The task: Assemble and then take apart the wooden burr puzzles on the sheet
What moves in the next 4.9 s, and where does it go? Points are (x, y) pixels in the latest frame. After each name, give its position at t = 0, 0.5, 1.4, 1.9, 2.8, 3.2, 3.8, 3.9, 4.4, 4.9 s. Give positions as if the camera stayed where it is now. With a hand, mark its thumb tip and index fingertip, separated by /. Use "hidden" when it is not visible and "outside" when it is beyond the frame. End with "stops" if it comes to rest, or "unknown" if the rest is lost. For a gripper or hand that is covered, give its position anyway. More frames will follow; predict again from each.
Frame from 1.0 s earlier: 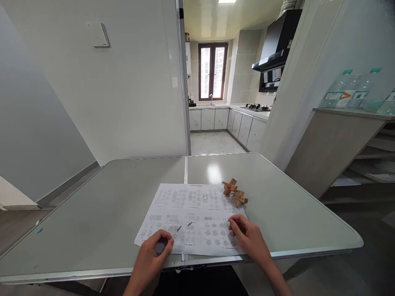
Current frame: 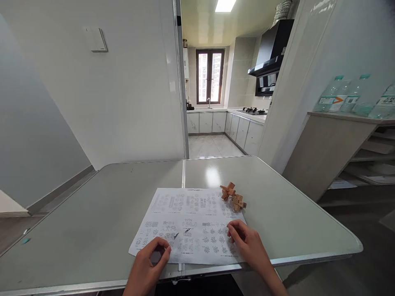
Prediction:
flat-slat wooden cross puzzle: (228, 192) (228, 192) (226, 190) (225, 190) (198, 229) (199, 233) (195, 238) (195, 237) (198, 240) (200, 241)
right hand: (229, 226)/(228, 232) (227, 224)/(228, 231) (232, 189)/(232, 186) (230, 189)/(226, 188) (206, 225)/(206, 225) (207, 229)/(205, 227) (208, 236)/(203, 239) (208, 236)/(203, 238) (210, 240)/(206, 242) (211, 240)/(207, 244)

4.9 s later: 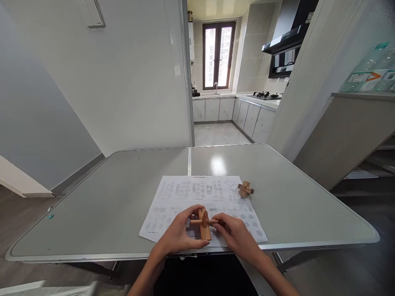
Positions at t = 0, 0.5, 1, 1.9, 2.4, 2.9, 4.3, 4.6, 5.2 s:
flat-slat wooden cross puzzle: (204, 224) (204, 224) (203, 226) (209, 225) (209, 225) (209, 213) (213, 208) stops
slotted wooden slat: hidden hidden hidden hidden hidden (212, 219) (166, 186) stops
left hand: (207, 244)/(205, 208) (208, 244)/(206, 209) (207, 246)/(204, 210) (215, 246)/(211, 203) (218, 251)/(210, 204) (213, 225)/(216, 221) (169, 185)/(166, 187) (169, 184)/(165, 187) (209, 195)/(209, 202)
right hand: (215, 223)/(211, 227) (216, 223)/(211, 226) (215, 225)/(211, 227) (220, 219)/(221, 238) (218, 220)/(211, 237) (217, 214)/(217, 236) (221, 207)/(217, 219) (221, 207)/(217, 219) (219, 202)/(213, 214)

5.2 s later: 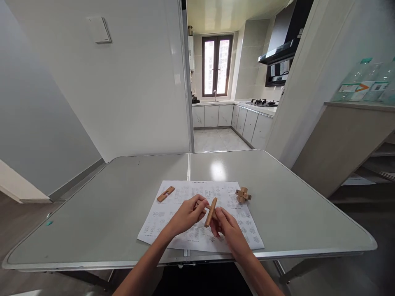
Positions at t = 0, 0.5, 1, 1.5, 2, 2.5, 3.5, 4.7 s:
flat-slat wooden cross puzzle: (211, 212) (213, 217) (227, 217) (227, 211) (182, 196) (168, 192) (164, 195) (164, 195)
notched wooden slat: (206, 207) (207, 209) (214, 207) (229, 223) (188, 202) (172, 196) (167, 199) (166, 201)
left hand: (208, 201)/(208, 209) (207, 201)/(206, 208) (206, 195)/(204, 202) (225, 218)/(220, 227) (187, 200)/(184, 207) (171, 196)/(168, 201) (159, 200)/(155, 199) (147, 219)/(147, 218)
right hand: (218, 208)/(212, 220) (222, 211)/(213, 207) (235, 208)/(230, 206) (230, 208)/(226, 213) (236, 211)/(234, 216) (235, 214)/(233, 218) (234, 217)/(232, 220) (242, 209)/(246, 200)

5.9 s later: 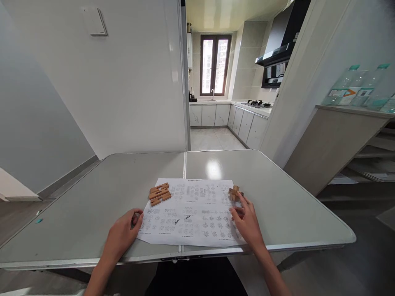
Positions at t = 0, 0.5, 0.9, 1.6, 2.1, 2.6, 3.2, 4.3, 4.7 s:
chunky wooden burr puzzle: (235, 194) (233, 202) (226, 206) (214, 214) (215, 216) stops
left hand: (142, 216)/(142, 215) (141, 209)/(140, 210) (209, 215)/(207, 208) (222, 217)/(216, 204) (223, 223)/(214, 200) (222, 221)/(219, 206) (222, 221)/(219, 210) stops
right hand: (232, 207)/(237, 192) (233, 207)/(235, 194) (229, 212)/(227, 196) (224, 218)/(219, 200) (224, 214)/(222, 214) stops

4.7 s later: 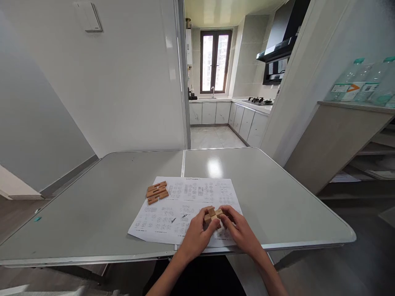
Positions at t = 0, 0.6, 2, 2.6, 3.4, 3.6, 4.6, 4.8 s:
left hand: (219, 219)/(217, 211) (212, 214)/(216, 219) (211, 210)/(213, 209) (204, 205)/(206, 205) (209, 209)/(208, 206) (209, 209)/(208, 206) (213, 213)/(211, 208) (213, 213)/(212, 212)
right hand: (222, 215)/(217, 215) (221, 217)/(215, 214) (222, 217)/(215, 212) (224, 212)/(220, 209) (225, 208)/(227, 202) (224, 208)/(225, 203) (217, 220)/(216, 216) (218, 218)/(217, 216)

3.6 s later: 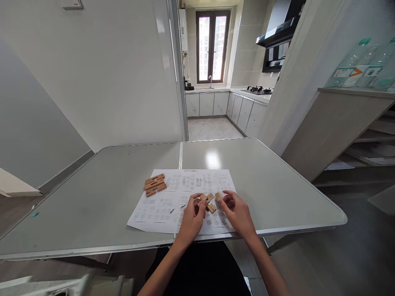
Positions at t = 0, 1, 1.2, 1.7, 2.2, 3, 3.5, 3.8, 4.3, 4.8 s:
chunky wooden burr puzzle: (209, 203) (210, 200) (210, 199) (211, 200) (213, 201) (207, 197) (207, 198) (209, 197) (198, 195) (207, 209)
left hand: (206, 199)/(205, 196) (209, 203)/(207, 199) (210, 203)/(208, 202) (212, 205)/(210, 197) (215, 211)/(209, 193) (205, 200)/(203, 192) (202, 199)/(201, 191) (206, 201)/(202, 191) (199, 197)/(197, 190) (213, 205)/(216, 209)
right hand: (220, 198)/(222, 193) (213, 209)/(213, 206) (215, 208)/(214, 205) (217, 207)/(214, 205) (218, 206)/(214, 204) (220, 202)/(217, 202) (220, 202)/(216, 203) (221, 202)/(217, 203) (222, 202)/(223, 211) (221, 205)/(221, 214)

